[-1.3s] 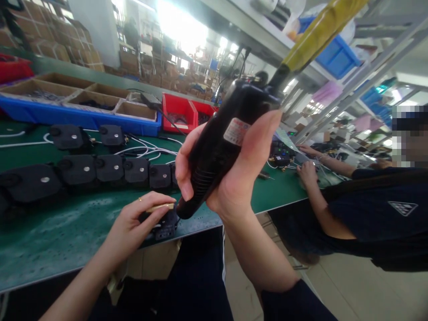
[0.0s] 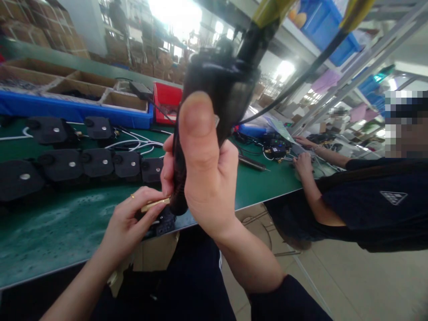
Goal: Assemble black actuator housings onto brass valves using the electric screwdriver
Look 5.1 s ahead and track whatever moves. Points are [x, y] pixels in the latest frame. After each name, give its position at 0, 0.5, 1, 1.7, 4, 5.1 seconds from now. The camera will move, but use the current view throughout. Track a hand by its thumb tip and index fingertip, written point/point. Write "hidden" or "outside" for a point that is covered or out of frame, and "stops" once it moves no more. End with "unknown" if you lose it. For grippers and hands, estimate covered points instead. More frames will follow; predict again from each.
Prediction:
black electric screwdriver: [214, 132] [227, 133] [248, 126] [211, 129] [227, 143] hidden
black actuator with brass valve and white cable: [160, 220] [158, 219] [158, 208] [154, 213] [148, 215] [143, 225]
left hand: [164, 204]/[168, 204] [162, 201]/[167, 199] [169, 201]/[163, 194] [157, 209]/[162, 194] [143, 212]/[156, 201] [144, 206]/[155, 215]

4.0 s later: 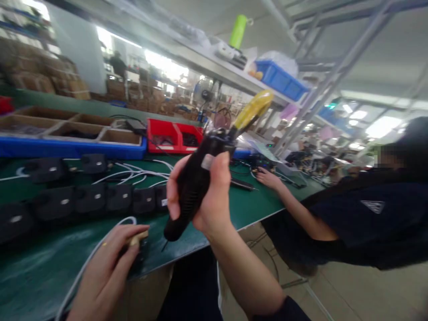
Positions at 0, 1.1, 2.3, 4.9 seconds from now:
black electric screwdriver: [197, 181] [128, 177] [173, 162] [238, 188]
black actuator with brass valve and white cable: [137, 248] [131, 259] [134, 258] hidden
left hand: [132, 245]/[145, 232] [134, 238]/[144, 247] [138, 240]/[132, 254] unknown
right hand: [219, 148]/[169, 177] [72, 160]/[106, 212] [185, 127]/[133, 183] [225, 177]/[228, 180]

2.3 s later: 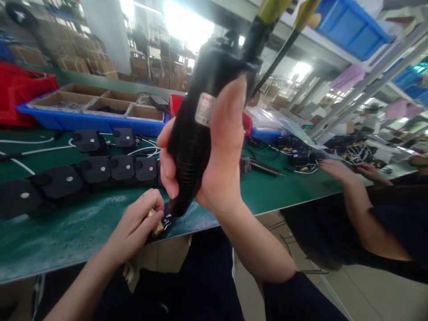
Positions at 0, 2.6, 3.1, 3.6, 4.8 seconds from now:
black electric screwdriver: [203, 123] [265, 171] [258, 160] [252, 157] [244, 145]
black actuator with brass valve and white cable: [161, 223] hidden hidden [155, 222] outside

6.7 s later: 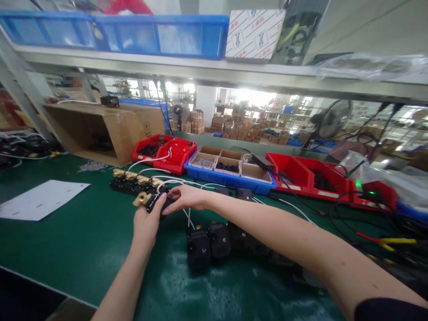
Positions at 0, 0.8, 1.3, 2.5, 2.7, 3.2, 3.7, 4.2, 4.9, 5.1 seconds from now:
black actuator with brass valve and white cable: [155, 202] [170, 217] [159, 212] [164, 213] [163, 216] [166, 216] [170, 210] [161, 213] [159, 222] [159, 221]
black actuator housing cover: hidden hidden [161, 203] [157, 183] [171, 188] [195, 218] hidden hidden hidden hidden
left hand: [163, 193]/[160, 192] [162, 215]/[149, 221] [172, 214]/[161, 201] [173, 219]/[167, 206] [172, 221]/[165, 209] [171, 219]/[165, 209] [153, 211]/[146, 201] [163, 220]/[159, 201] [157, 223]/[156, 206] [157, 223]/[155, 206]
right hand: [161, 222]/[165, 203] [175, 220]/[176, 204] [169, 212]/[164, 201] [170, 194]/[159, 185] [182, 197]/[175, 185] [181, 226]/[171, 203] [180, 218]/[173, 202] [161, 230]/[174, 210] [170, 236]/[174, 219] [169, 236]/[175, 219]

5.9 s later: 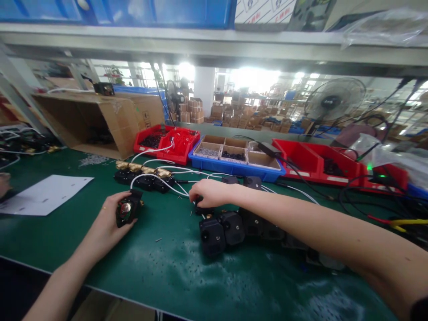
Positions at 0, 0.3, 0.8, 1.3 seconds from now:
left hand: [137, 214]/[131, 195] [137, 217]/[136, 197] [127, 223]/[118, 206] [161, 237]/[163, 244]
right hand: [200, 205]/[192, 205] [193, 214]/[185, 216] [186, 208]/[183, 209] [181, 201]/[179, 202]

